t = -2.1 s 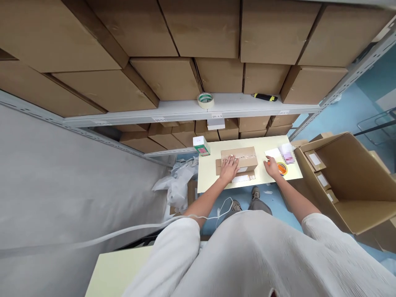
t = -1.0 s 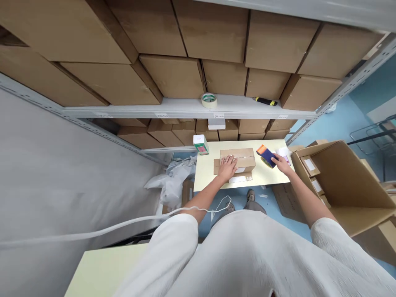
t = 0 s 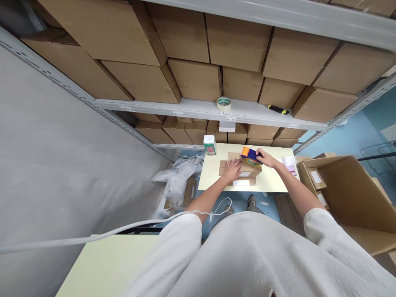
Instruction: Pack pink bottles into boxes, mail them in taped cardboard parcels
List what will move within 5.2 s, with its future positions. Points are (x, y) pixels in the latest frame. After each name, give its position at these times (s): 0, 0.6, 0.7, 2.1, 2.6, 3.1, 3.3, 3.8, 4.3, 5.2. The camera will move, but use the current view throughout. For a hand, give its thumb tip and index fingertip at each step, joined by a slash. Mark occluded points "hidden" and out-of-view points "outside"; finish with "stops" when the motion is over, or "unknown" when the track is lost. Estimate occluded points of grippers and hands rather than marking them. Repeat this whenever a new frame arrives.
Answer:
orange and blue tape dispenser: (251, 156) (254, 158) (254, 157) (248, 157) (247, 157) (246, 156) (246, 157) (246, 157) (266, 160) (278, 161)
left hand: (241, 171)/(244, 164) (237, 160)/(240, 157) (239, 155)/(239, 153) (219, 160)/(213, 155) (225, 163)/(221, 159) unknown
right hand: (255, 159)/(257, 156) (256, 164)/(261, 157) (256, 164)/(261, 157) (256, 164)/(257, 155) (255, 162)/(257, 155) (254, 162)/(256, 154) (254, 162)/(256, 154) (253, 162)/(252, 156) (275, 164)/(273, 159) (285, 166)/(283, 162)

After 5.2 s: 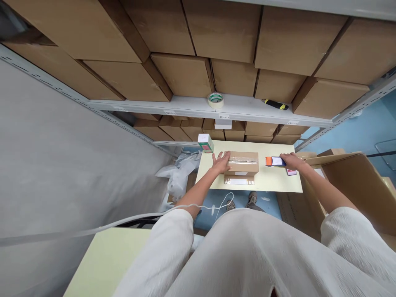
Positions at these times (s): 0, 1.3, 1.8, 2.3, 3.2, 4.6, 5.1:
small brown cardboard shipping box: (242, 163) (242, 163) (242, 163) (242, 163) (242, 157) (242, 152) (242, 158)
orange and blue tape dispenser: (275, 162) (270, 165) (272, 168) (275, 169) (278, 172) stops
left hand: (230, 168)/(231, 152) (230, 168)/(232, 152) (230, 168)/(232, 153) (231, 169)/(236, 160) (230, 156)/(222, 144) (226, 151)/(219, 146) (229, 156)/(230, 149)
right hand: (284, 165)/(281, 161) (270, 170)/(274, 165) (273, 172)/(276, 170) (265, 166)/(267, 164) (253, 156)/(261, 148) unknown

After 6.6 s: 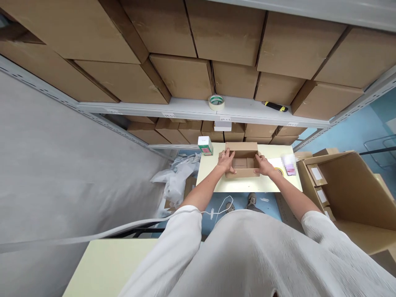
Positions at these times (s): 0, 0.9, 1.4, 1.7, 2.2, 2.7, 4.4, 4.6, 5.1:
left hand: (236, 175)/(235, 152) (235, 178)/(234, 164) (238, 235)/(231, 220) (238, 289)/(227, 271) outside outside outside outside outside
right hand: (255, 171)/(254, 155) (257, 174)/(253, 166) (256, 215)/(248, 209) (250, 255)/(241, 251) outside outside unknown

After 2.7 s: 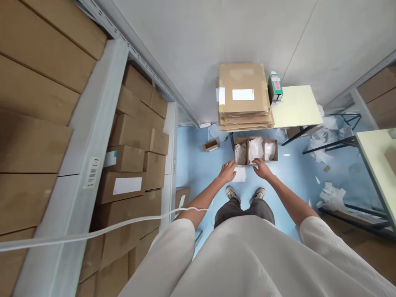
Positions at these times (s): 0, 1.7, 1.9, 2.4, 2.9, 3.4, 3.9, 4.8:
bunch of crumpled white packing paper: (240, 153) hidden hidden (238, 150) (239, 148) (246, 144) (261, 143) outside
left hand: (234, 171)/(238, 163) (233, 167)/(233, 158) (233, 167)/(233, 159) (233, 165)/(234, 158) (234, 165)/(236, 159) (238, 160)/(240, 151) (255, 157)/(260, 146) outside

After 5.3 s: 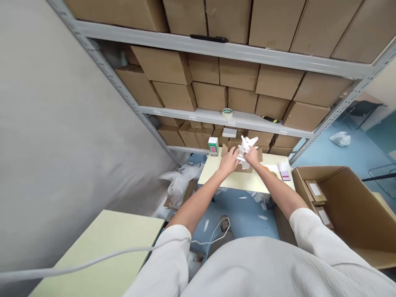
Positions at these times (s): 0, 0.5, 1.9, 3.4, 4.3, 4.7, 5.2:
green and white product carton: (213, 147) (213, 147) (211, 144) (215, 133) (241, 153) (239, 158) (239, 158)
bunch of crumpled white packing paper: (246, 149) (244, 158) (240, 163) (240, 163) (240, 163) hidden hidden
left hand: (237, 160)/(239, 149) (232, 152)/(235, 147) (210, 146)/(214, 140) (205, 132)/(212, 124) (230, 156)/(233, 150) (227, 152)/(232, 150) (227, 152)/(229, 145)

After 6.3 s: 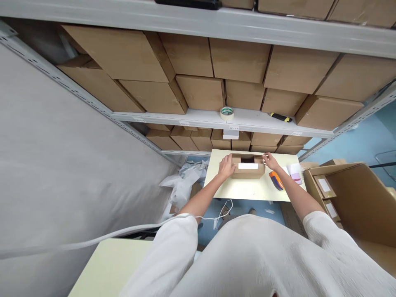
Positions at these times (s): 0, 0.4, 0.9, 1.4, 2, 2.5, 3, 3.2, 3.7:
orange and blue tape dispenser: (276, 181) (276, 181) (283, 180) (279, 179) (280, 177) (272, 159) (249, 158) stops
left hand: (234, 165)/(232, 154) (236, 167)/(243, 162) (248, 171)/(249, 162) (252, 172)/(252, 163) (252, 171)/(252, 163) (246, 171)/(250, 165) (234, 171)/(238, 164) stops
right hand: (262, 155)/(263, 156) (261, 163)/(260, 162) (273, 175)/(271, 173) (278, 186)/(277, 184) (279, 182)/(279, 181) (278, 162)/(274, 163) (256, 156)/(254, 158) (256, 156)/(253, 153) (255, 164)/(256, 158)

